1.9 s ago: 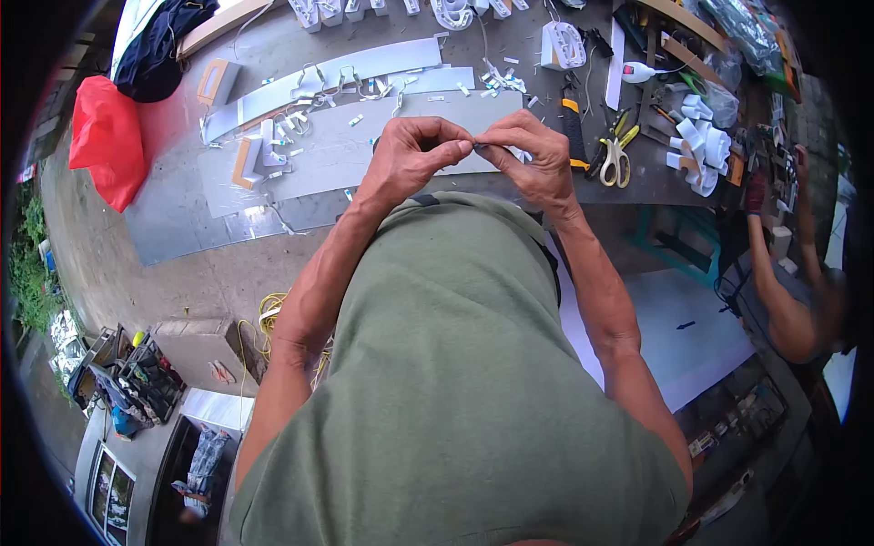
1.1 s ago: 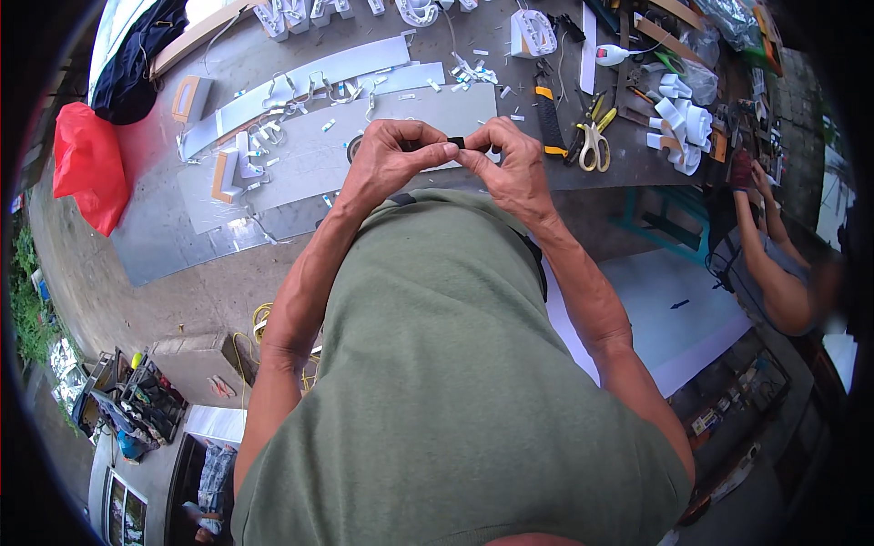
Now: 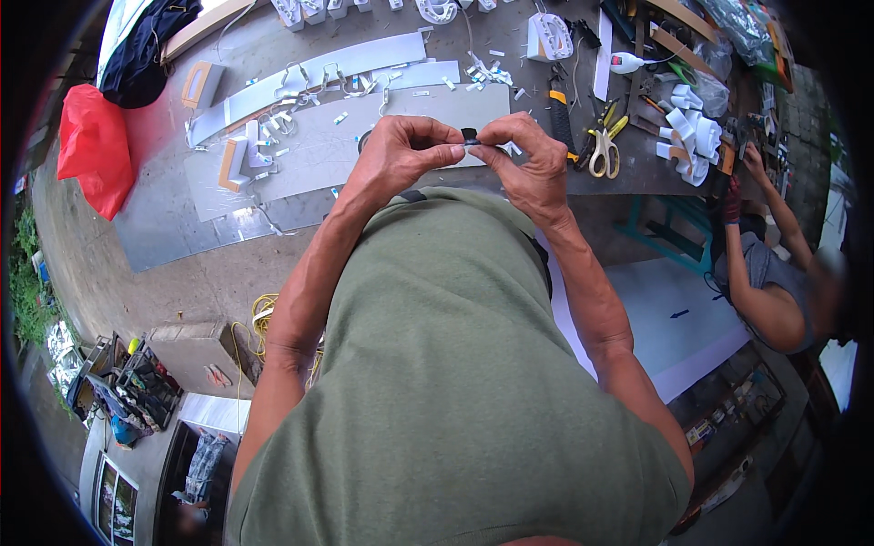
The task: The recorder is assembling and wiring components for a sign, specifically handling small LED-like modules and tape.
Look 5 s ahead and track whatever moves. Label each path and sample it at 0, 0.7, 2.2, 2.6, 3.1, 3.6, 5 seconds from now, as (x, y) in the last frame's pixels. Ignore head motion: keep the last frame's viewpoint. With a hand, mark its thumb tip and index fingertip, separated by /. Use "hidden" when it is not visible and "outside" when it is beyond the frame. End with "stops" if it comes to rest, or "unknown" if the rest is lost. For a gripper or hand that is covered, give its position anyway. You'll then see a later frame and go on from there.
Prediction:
string of white LED modules: (467, 143) (463, 146) (450, 160) (440, 164) (460, 152) (471, 160) (463, 153)
left hand: (462, 153)/(457, 143) (460, 157)/(454, 146) (451, 149)/(451, 155) (449, 148)/(451, 153) (454, 155)/(456, 154) (462, 169)/(469, 161) (459, 155)/(455, 150)
right hand: (475, 150)/(483, 138) (475, 150)/(475, 139) (476, 163)/(467, 145) (472, 163)/(464, 148) (469, 157)/(468, 149) (477, 167)/(483, 162) (475, 157)/(476, 147)

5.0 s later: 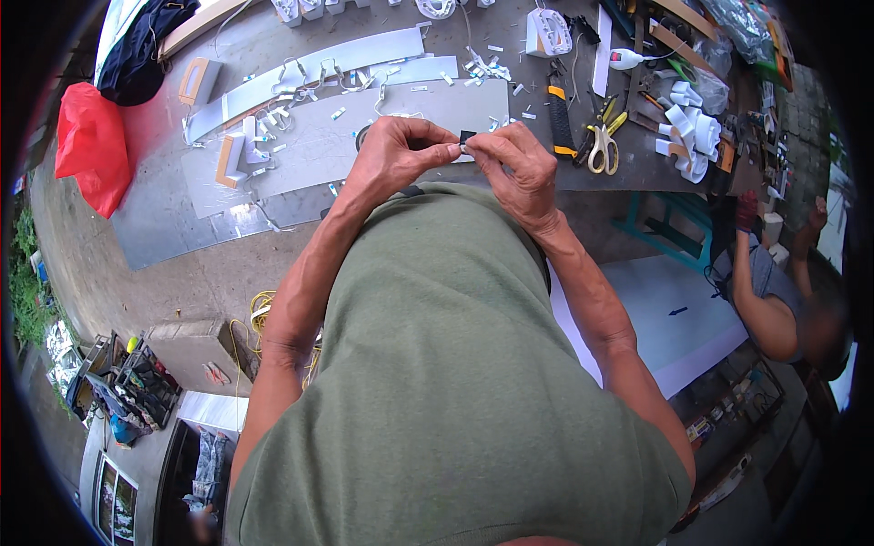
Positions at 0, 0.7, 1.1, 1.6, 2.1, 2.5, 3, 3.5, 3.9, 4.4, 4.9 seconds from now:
string of white LED modules: (462, 147) (457, 157) (465, 156) (450, 157) (446, 161) (451, 158) (455, 153) (467, 151) (461, 146) stops

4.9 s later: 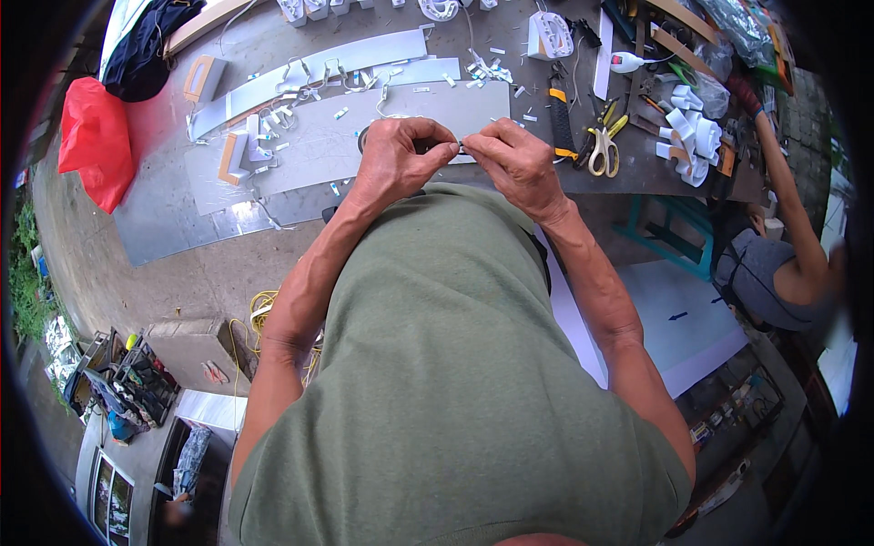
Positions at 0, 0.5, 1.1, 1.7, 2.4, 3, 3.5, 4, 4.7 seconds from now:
string of white LED modules: (459, 146) (465, 149) (456, 158) (456, 158) (467, 152) (466, 150) (470, 157) (475, 154) (477, 164)
left hand: (451, 150)/(449, 146) (463, 156)/(469, 143) (453, 155)/(457, 155) (451, 156)/(454, 156) (468, 162)/(466, 145) (463, 158)/(460, 146) (465, 161)/(465, 152) (465, 161)/(468, 157) (453, 186)/(456, 178)
right hand: (471, 156)/(469, 143) (476, 156)/(482, 150) (480, 159)/(475, 144) (477, 158)/(473, 148) (479, 157)/(477, 148) (477, 157)/(478, 151) (476, 161)/(481, 158) (481, 160)/(487, 157) (468, 184)/(475, 180)

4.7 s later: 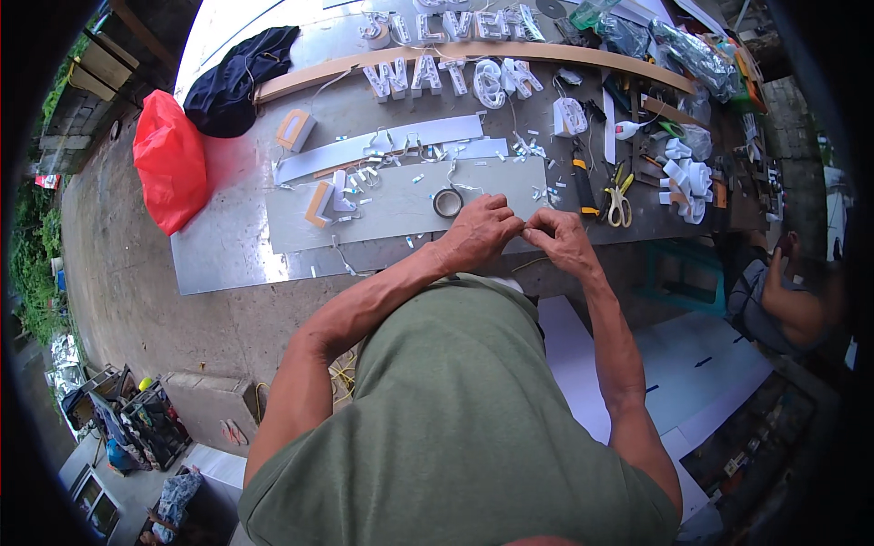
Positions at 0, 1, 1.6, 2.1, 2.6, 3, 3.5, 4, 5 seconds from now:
string of white LED modules: (526, 225) (502, 184) (502, 184) (502, 184) (512, 182) (532, 177) (523, 175) (502, 187) (486, 190)
left hand: (515, 236)/(517, 229) (321, 202)/(304, 187) (326, 206)/(305, 190) (367, 243)/(359, 232) (422, 215)/(424, 193) (502, 196)/(513, 176) (480, 182)/(481, 175) (465, 193)/(466, 188) (473, 210)/(475, 204)
right hand: (527, 233)/(531, 232) (570, 172)/(567, 161) (458, 240)/(455, 230) (544, 186)/(544, 192) (535, 168)/(532, 168) (565, 171)/(559, 167) (581, 173)/(578, 169) (552, 184)/(551, 175) (520, 177)/(515, 169)

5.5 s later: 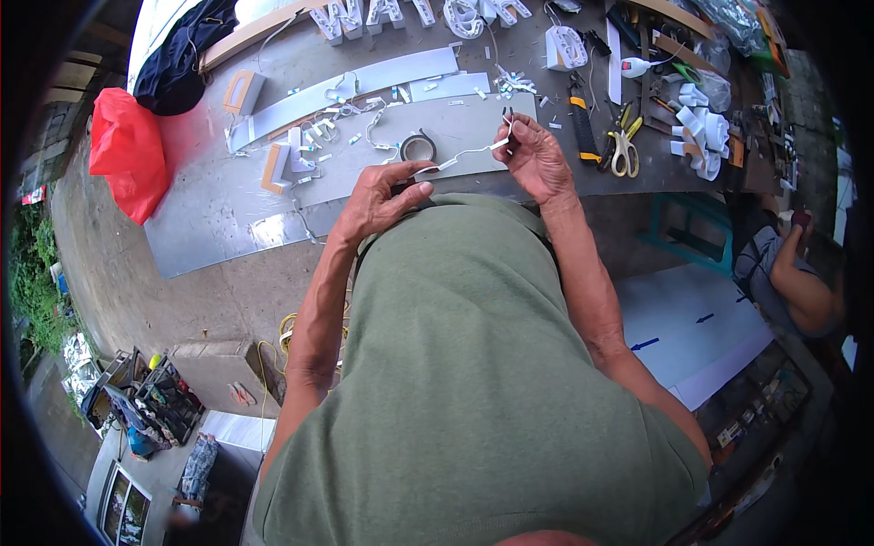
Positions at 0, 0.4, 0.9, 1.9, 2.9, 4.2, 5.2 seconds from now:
string of white LED modules: (462, 154) (468, 147) (458, 131) (459, 114) (462, 104) (424, 127) (338, 122)
cream-handled scissors: (623, 147) (623, 147) (623, 147) (618, 157) (500, 155) (571, 128) (570, 131)
roll of black electrical tape: (418, 150) (418, 150) (418, 150) (418, 150) (418, 150) (418, 150) (492, 144)
left hand: (431, 190)/(433, 169) (418, 183)/(427, 163) (432, 141)/(428, 140) (439, 123)/(436, 122) (460, 106)/(459, 103) (416, 128)/(417, 112) (326, 171)/(305, 162)
right hand: (522, 126)/(508, 121) (550, 113)/(547, 100) (575, 122)/(576, 119) (615, 169)/(618, 161) (507, 177)/(500, 183) (579, 147)/(584, 139) (507, 168)/(505, 156)

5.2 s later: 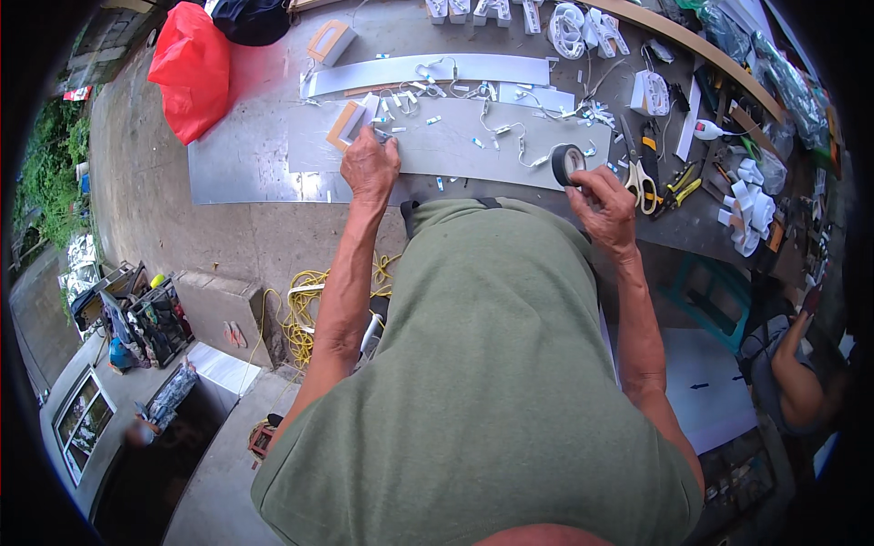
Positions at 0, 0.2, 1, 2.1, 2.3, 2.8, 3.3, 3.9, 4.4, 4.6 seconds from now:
string of white LED modules: (417, 98) (420, 111) (416, 19) (199, 93) (209, 101) (269, 106) (263, 103) (275, 107) (285, 89) (292, 70)
roll of black electrical tape: (568, 165) (672, 204) (685, 206) stops
left hand: (393, 142)/(374, 127) (413, 139)/(401, 135) outside unknown
right hand: (573, 192)/(574, 180) (660, 196)/(666, 194) (678, 208)/(682, 210) (647, 162)/(649, 158) (655, 170)/(657, 167) (651, 177)/(654, 173) (653, 177)/(654, 173) (650, 175)/(651, 171) (646, 177)/(647, 174) (625, 161)/(626, 158)

